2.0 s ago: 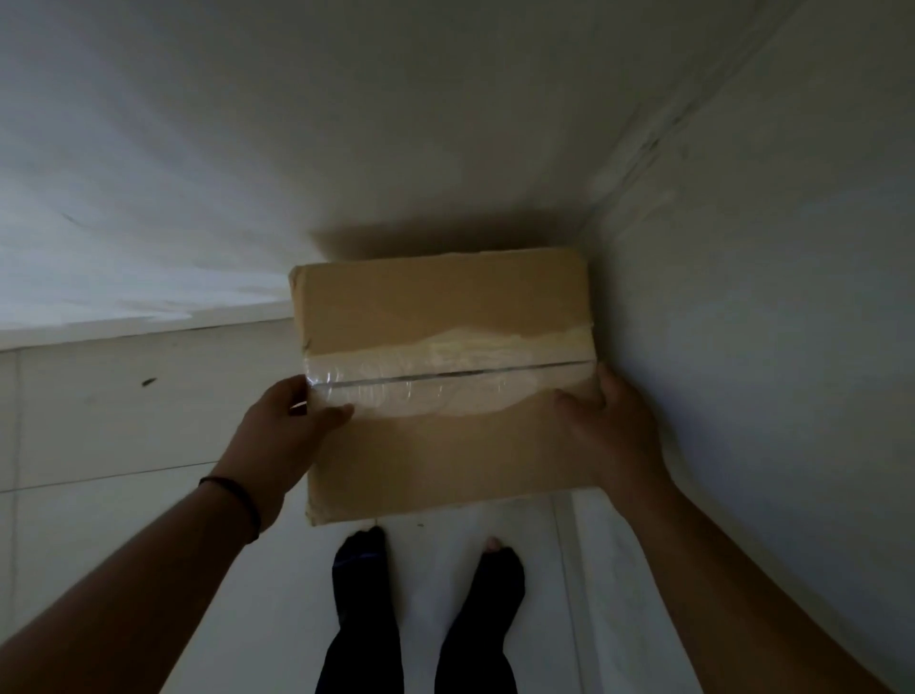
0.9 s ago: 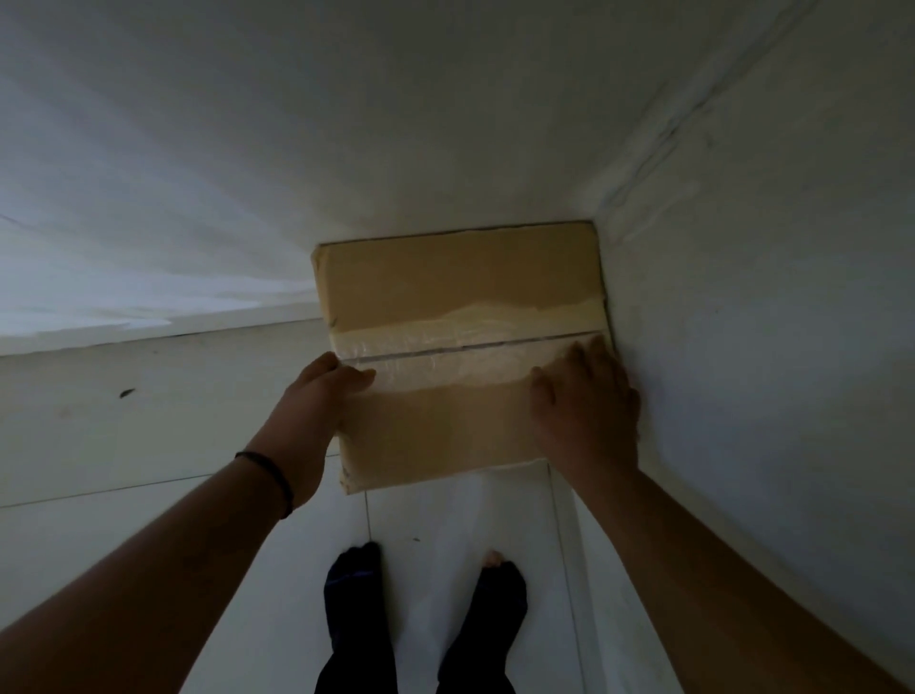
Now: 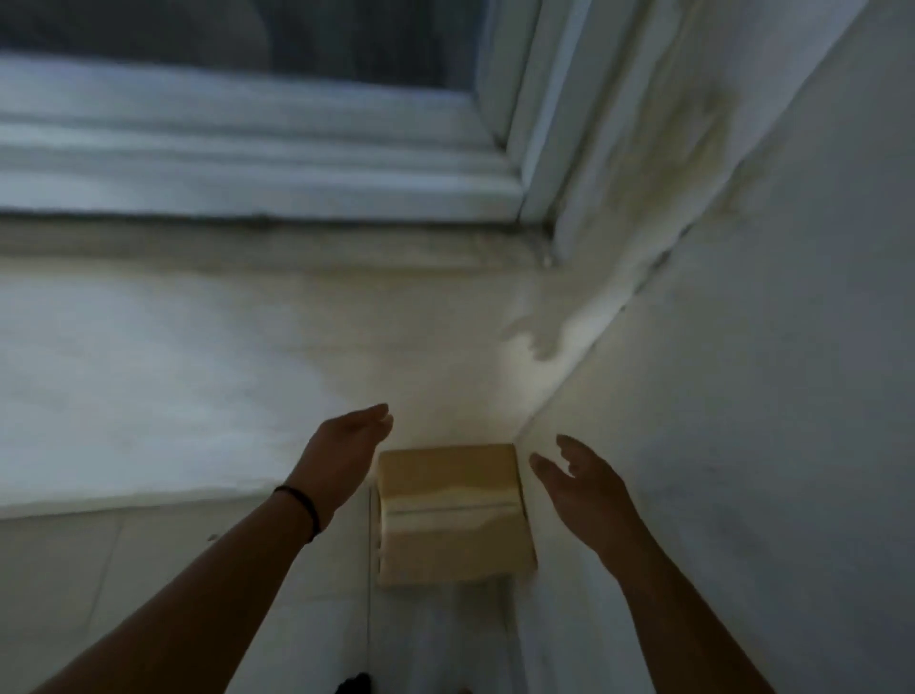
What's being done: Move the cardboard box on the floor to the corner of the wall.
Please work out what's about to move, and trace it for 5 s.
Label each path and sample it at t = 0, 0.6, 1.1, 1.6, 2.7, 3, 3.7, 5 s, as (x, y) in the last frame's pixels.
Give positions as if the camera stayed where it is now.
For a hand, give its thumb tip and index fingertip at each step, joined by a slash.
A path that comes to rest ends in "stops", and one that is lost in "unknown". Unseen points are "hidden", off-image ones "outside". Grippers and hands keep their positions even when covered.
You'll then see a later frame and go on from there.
left hand: (391, 415)/(388, 401) outside/(228, 30) unknown
right hand: (531, 451)/(554, 431) (713, 86)/(663, 164) unknown

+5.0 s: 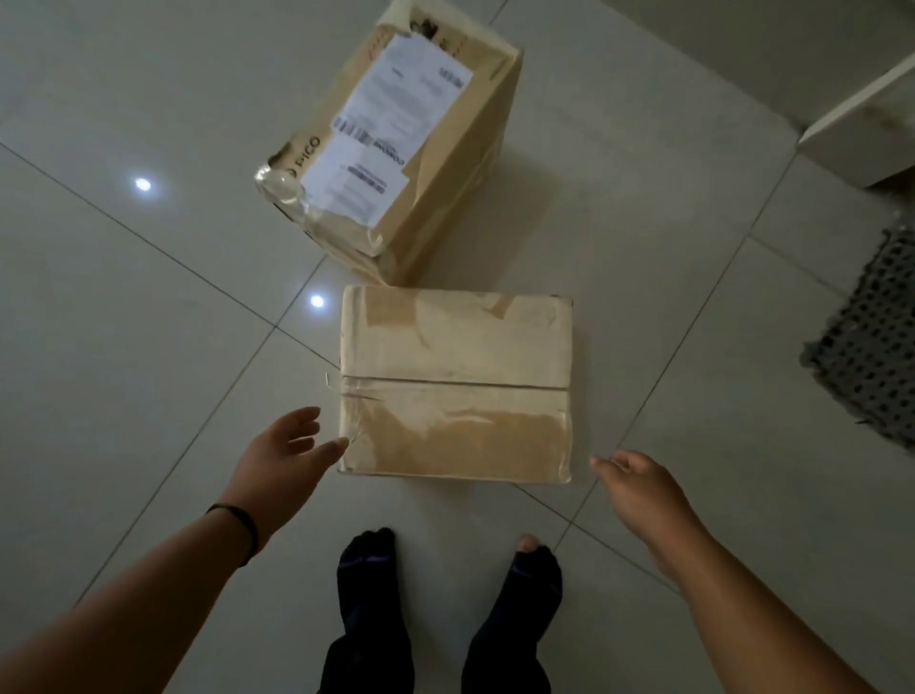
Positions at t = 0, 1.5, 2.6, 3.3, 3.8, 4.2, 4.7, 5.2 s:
cardboard box with pale torn top and UN 3481 mark: (456, 385) (523, 400) hidden hidden hidden hidden hidden hidden
left hand: (347, 438)/(320, 405) (427, 381)/(403, 368) unknown
right hand: (592, 453)/(607, 450) (652, 411)/(646, 417) unknown

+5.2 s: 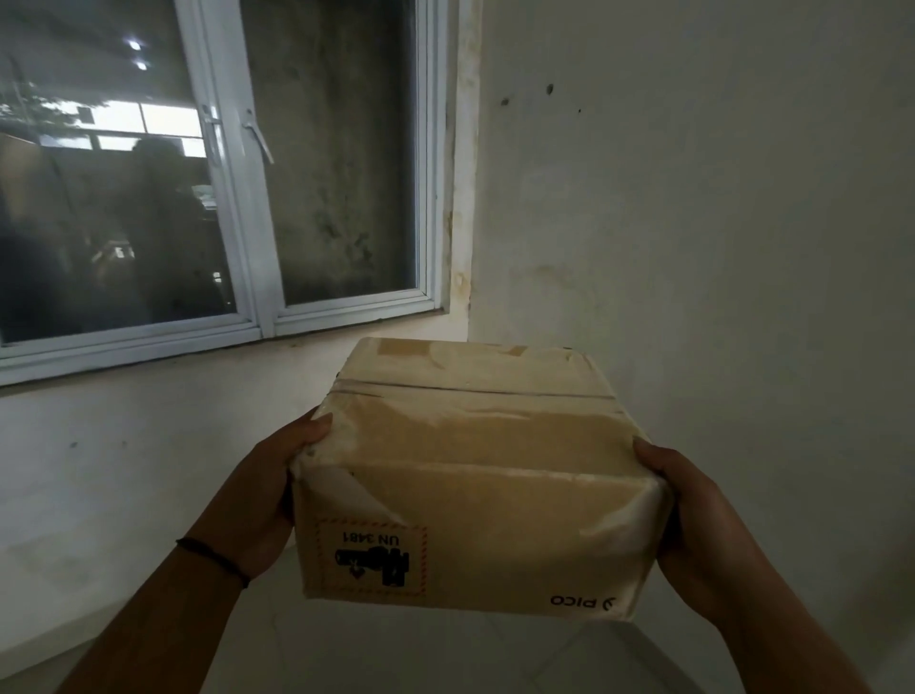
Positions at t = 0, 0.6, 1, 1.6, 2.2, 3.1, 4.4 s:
cardboard box with pale torn top and UN 3481 mark: (479, 475) (540, 363) (512, 329) (486, 299) (487, 306) (455, 359) (452, 412)
left hand: (329, 415)/(363, 406) (445, 336)/(463, 334) (439, 309)/(453, 310) (428, 283)/(439, 283) (446, 300)/(447, 306) (431, 366)/(422, 372) (434, 421)/(422, 425)
right hand: (635, 441)/(609, 441) (625, 345)/(607, 345) (578, 314)/(565, 314) (537, 289)/(527, 292) (520, 298)/(512, 295) (483, 356)/(482, 357) (473, 410)/(480, 407)

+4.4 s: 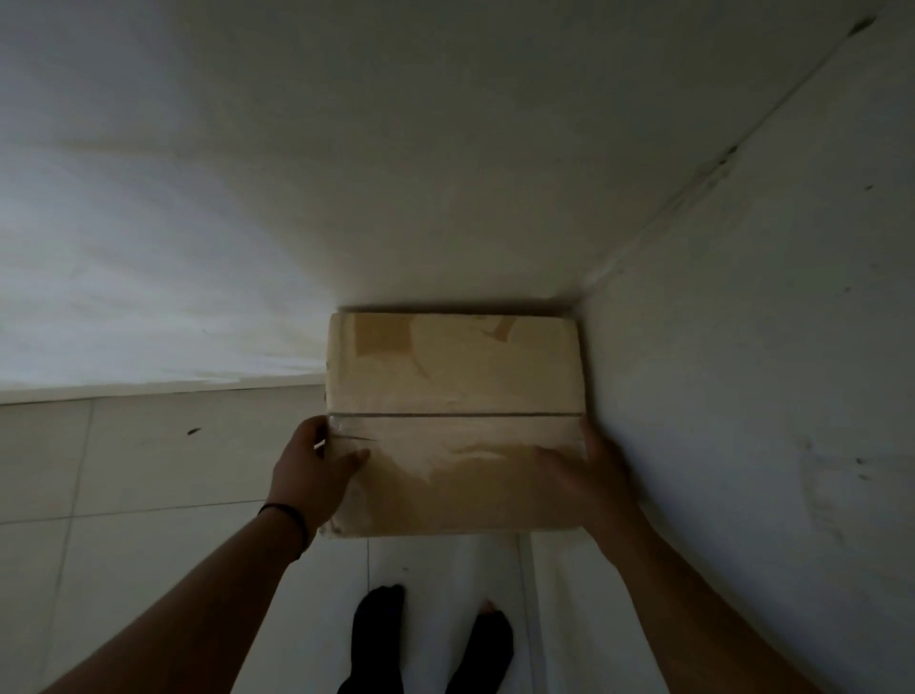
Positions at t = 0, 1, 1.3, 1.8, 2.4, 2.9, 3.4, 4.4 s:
cardboard box with pale torn top and UN 3481 mark: (457, 422) (462, 420) (468, 441) (468, 441) (468, 441) (468, 441) hidden hidden
left hand: (365, 447)/(339, 419) (380, 433)/(351, 396) (370, 365)/(326, 323) unknown
right hand: (532, 450)/(578, 416) (537, 481)/(567, 443) (603, 440)/(637, 402) unknown

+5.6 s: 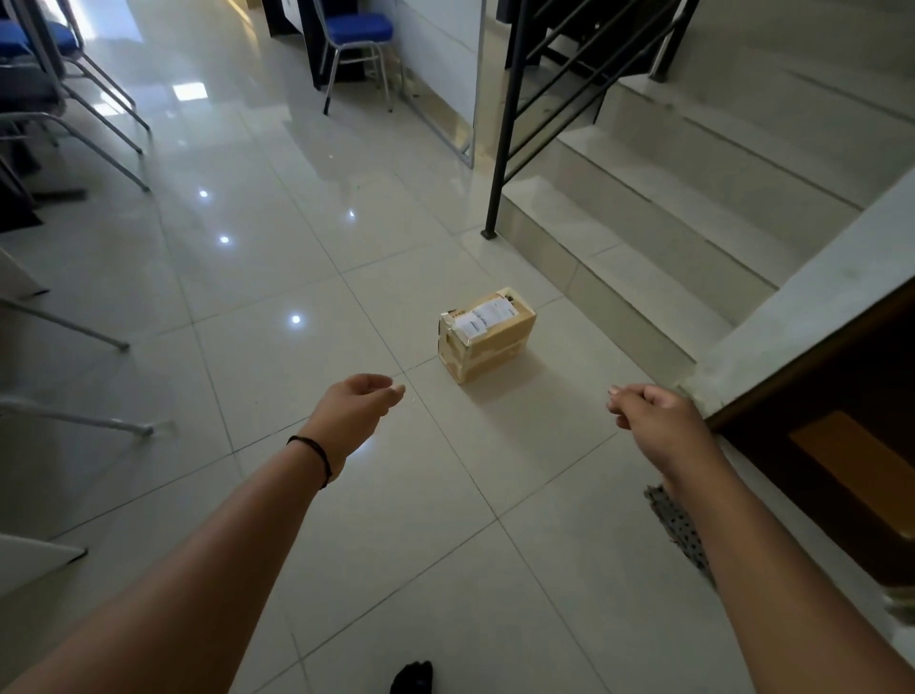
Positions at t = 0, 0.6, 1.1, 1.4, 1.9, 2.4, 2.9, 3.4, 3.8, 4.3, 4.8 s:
PICO cardboard box with white shipping labels: (486, 335) (486, 335) (486, 335) (486, 335) (486, 335) (491, 337) (488, 331) (460, 235) (425, 113) outside outside
left hand: (401, 383)/(393, 377) (476, 257)/(464, 263) (469, 235)/(457, 243) (462, 247)/(449, 257) (465, 290)/(452, 301) (454, 303)/(440, 324) (464, 293)/(454, 316) (439, 194)/(424, 215) (399, 73)/(385, 83) outside outside
right hand: (610, 387)/(605, 404) (616, 231)/(614, 248) (572, 200)/(571, 210) (551, 215)/(556, 219) (536, 263)/(540, 268) (514, 282)/(518, 294) (507, 279)/(507, 297) (491, 174)/(489, 202) (474, 40)/(464, 74) outside outside

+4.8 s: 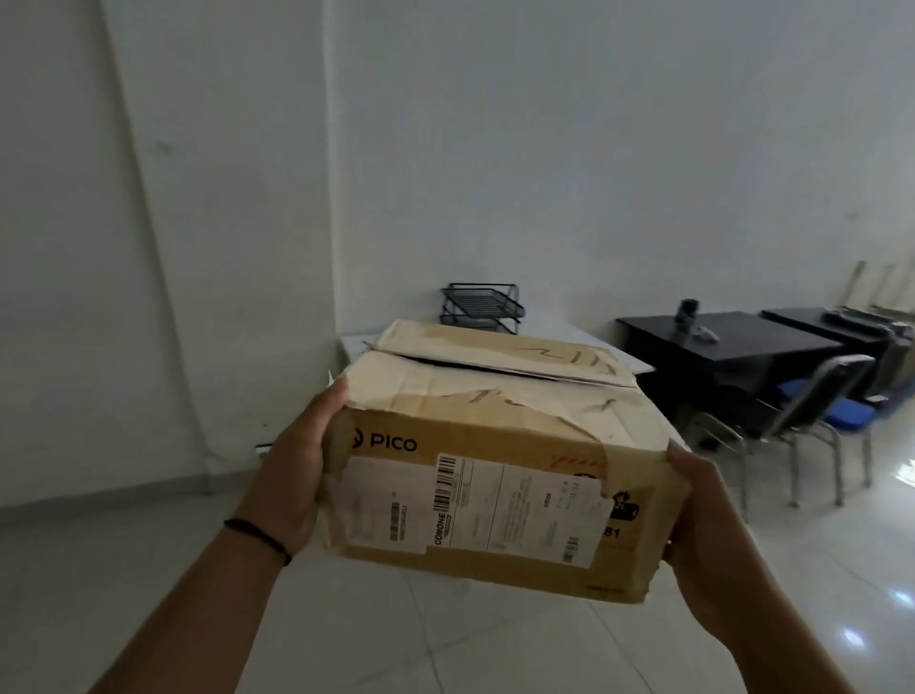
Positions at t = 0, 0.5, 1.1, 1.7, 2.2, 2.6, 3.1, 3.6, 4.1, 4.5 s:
PICO cardboard box with white shipping labels: (500, 462) (267, 462) outside outside outside outside outside outside outside outside
left hand: (346, 384)/(387, 392) (15, 475)/(91, 457) outside outside outside outside outside outside outside outside
right hand: (674, 447)/(623, 448) (415, 401)/(385, 411) (8, 347)/outside outside outside outside outside outside outside outside

